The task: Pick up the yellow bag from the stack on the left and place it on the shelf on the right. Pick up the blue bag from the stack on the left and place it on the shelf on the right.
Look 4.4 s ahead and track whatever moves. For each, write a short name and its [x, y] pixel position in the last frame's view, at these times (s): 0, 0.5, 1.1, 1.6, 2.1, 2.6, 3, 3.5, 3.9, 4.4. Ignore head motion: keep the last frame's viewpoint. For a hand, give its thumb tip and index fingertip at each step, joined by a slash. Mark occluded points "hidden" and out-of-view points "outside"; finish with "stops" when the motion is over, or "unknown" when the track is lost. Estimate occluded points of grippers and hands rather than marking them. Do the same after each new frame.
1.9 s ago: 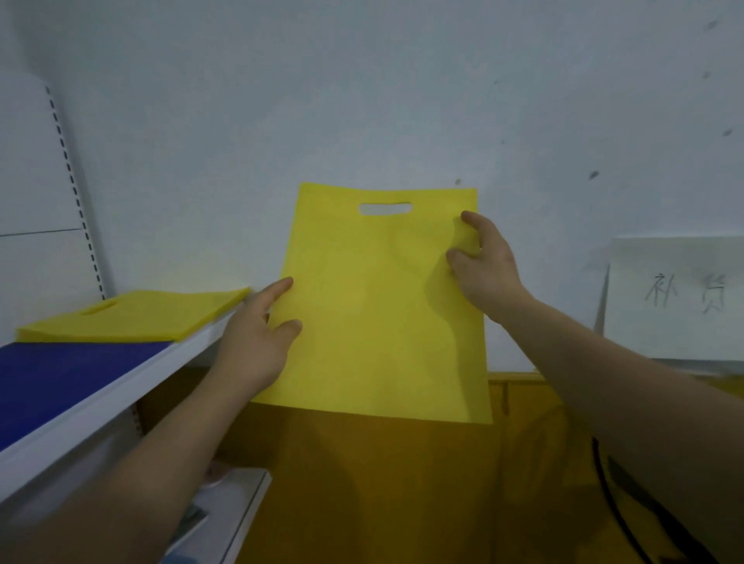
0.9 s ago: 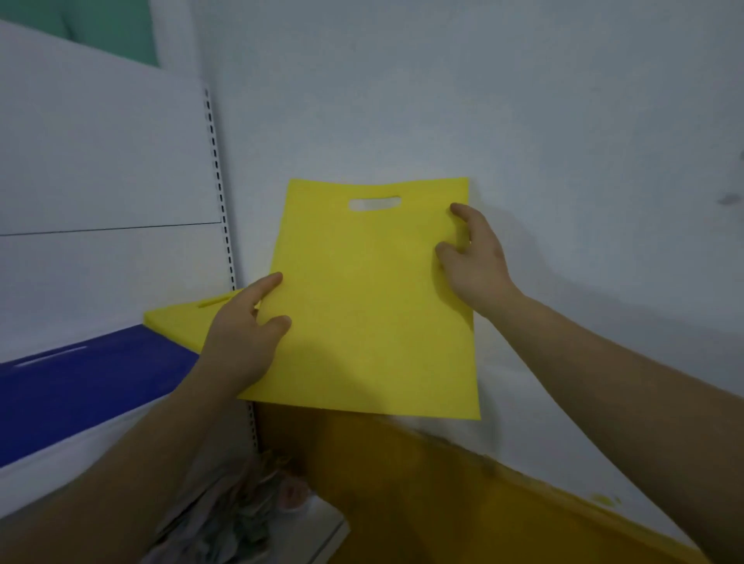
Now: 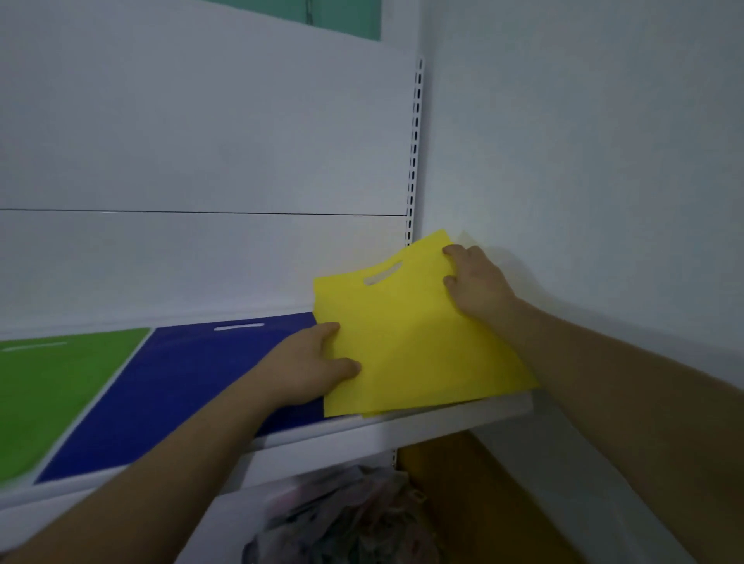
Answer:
left hand: [361, 359]/[338, 314] [385, 364]/[353, 338] [419, 403]/[391, 353] [371, 375]/[345, 333] outside unknown
right hand: [446, 272]/[447, 245] [418, 324]/[432, 315] [418, 327]/[433, 321] [383, 313]/[395, 294] [112, 346]/[158, 303] outside outside outside outside outside

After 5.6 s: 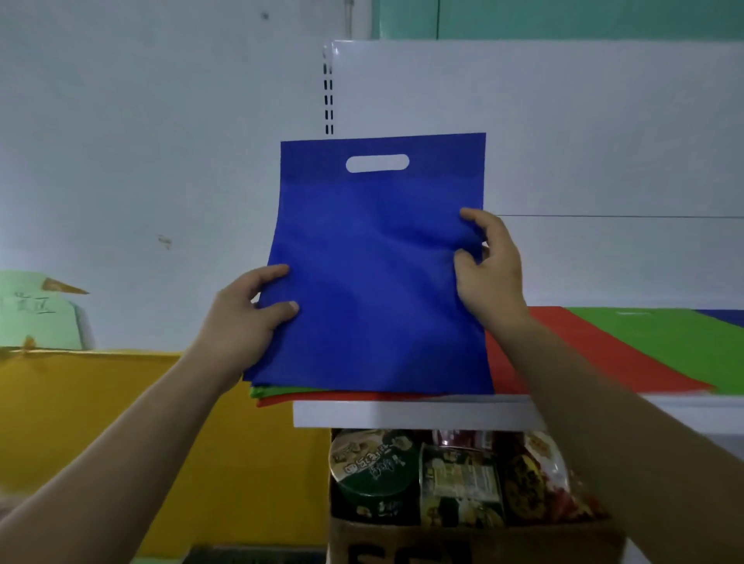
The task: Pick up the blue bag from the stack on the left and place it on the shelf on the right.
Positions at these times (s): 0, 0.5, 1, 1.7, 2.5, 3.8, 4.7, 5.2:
blue bag: [374, 267] [497, 309] outside hidden hidden outside outside outside
left hand: [293, 292]/[287, 262] [388, 315]/[390, 264] outside unknown
right hand: [462, 251]/[459, 211] [625, 276]/[643, 222] unknown

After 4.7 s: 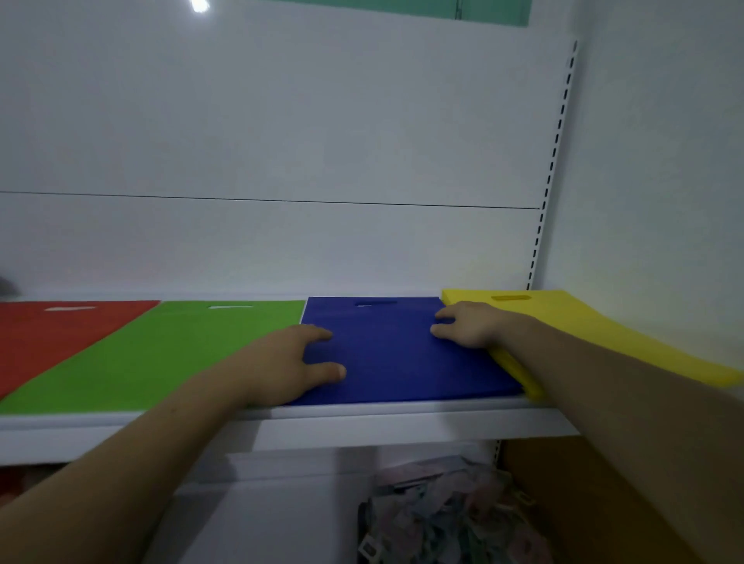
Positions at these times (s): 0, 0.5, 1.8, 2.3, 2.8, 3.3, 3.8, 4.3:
blue bag: [393, 347] [394, 346] [330, 338] stops
left hand: [346, 367]/[333, 326] [355, 403]/[346, 352] outside outside outside outside outside outside
right hand: [428, 327]/[437, 313] [427, 328]/[439, 327] outside/[56, 294] outside outside outside outside outside

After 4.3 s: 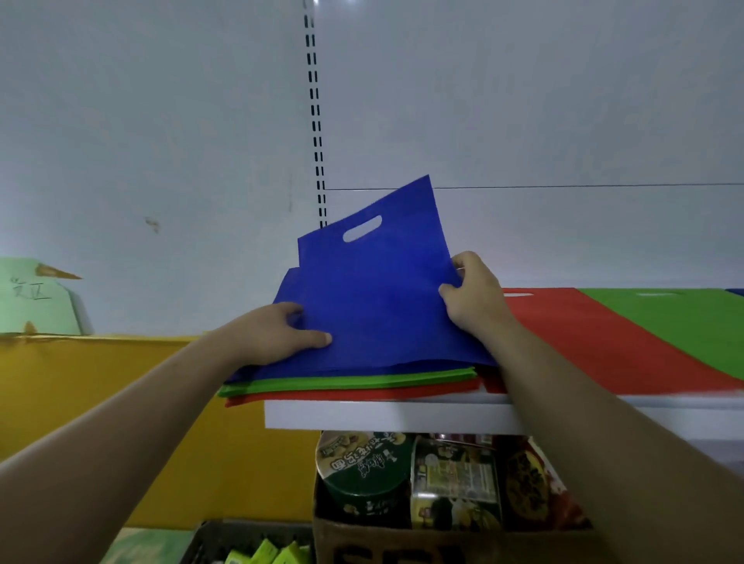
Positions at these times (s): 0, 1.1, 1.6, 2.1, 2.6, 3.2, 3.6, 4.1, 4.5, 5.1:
blue bag: [374, 297] [448, 316] outside hidden hidden outside outside outside outside outside
left hand: [335, 329]/[304, 303] [337, 309]/[342, 246] [635, 388]/[656, 301] outside outside outside outside outside outside outside
right hand: [445, 281]/[444, 264] [578, 291]/[599, 205] outside unknown

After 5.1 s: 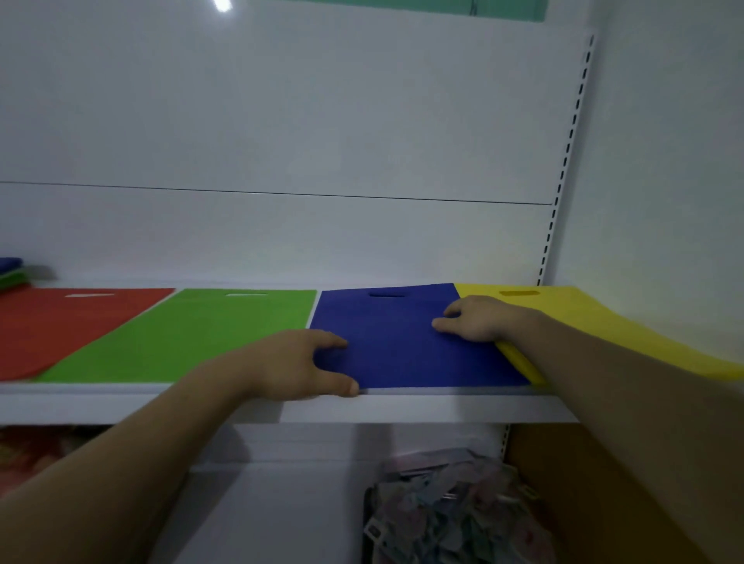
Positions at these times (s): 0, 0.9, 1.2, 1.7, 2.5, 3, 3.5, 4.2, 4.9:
blue bag: [401, 337] [399, 333] [386, 322] stops
blue bag: [8, 264] [8, 264] [8, 264] [8, 264] [8, 264] [8, 264] [8, 264] outside outside
left hand: [365, 391]/[349, 337] [361, 380]/[344, 338] [354, 375]/[337, 332] [122, 394]/[121, 329] outside outside outside outside outside
right hand: [431, 319]/[445, 315] [433, 319]/[449, 319] [415, 303]/[427, 290] [229, 294]/[260, 267] outside outside outside outside outside

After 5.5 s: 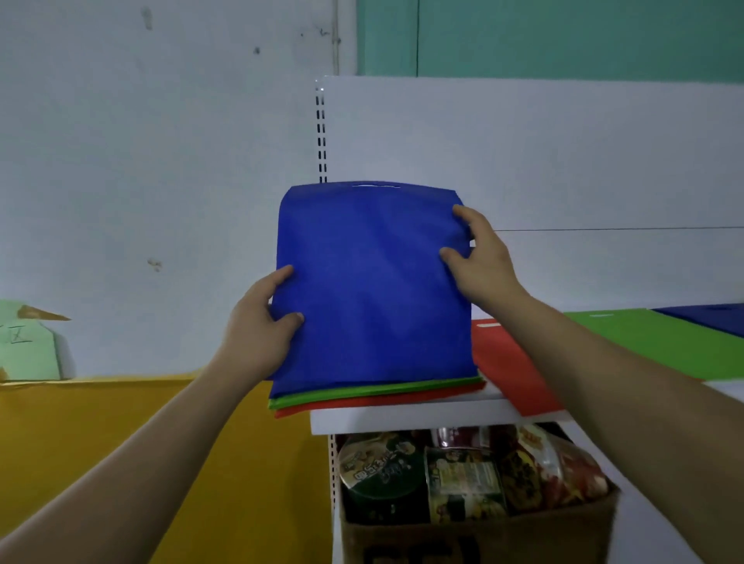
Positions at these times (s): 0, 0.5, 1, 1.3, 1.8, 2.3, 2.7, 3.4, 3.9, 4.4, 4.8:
blue bag: [372, 285] [508, 319] outside outside outside outside outside outside outside outside outside
left hand: [297, 308]/[291, 263] [408, 327]/[409, 275] outside outside outside outside outside outside outside outside outside
right hand: [447, 248]/[455, 205] [626, 279]/[653, 216] outside unknown

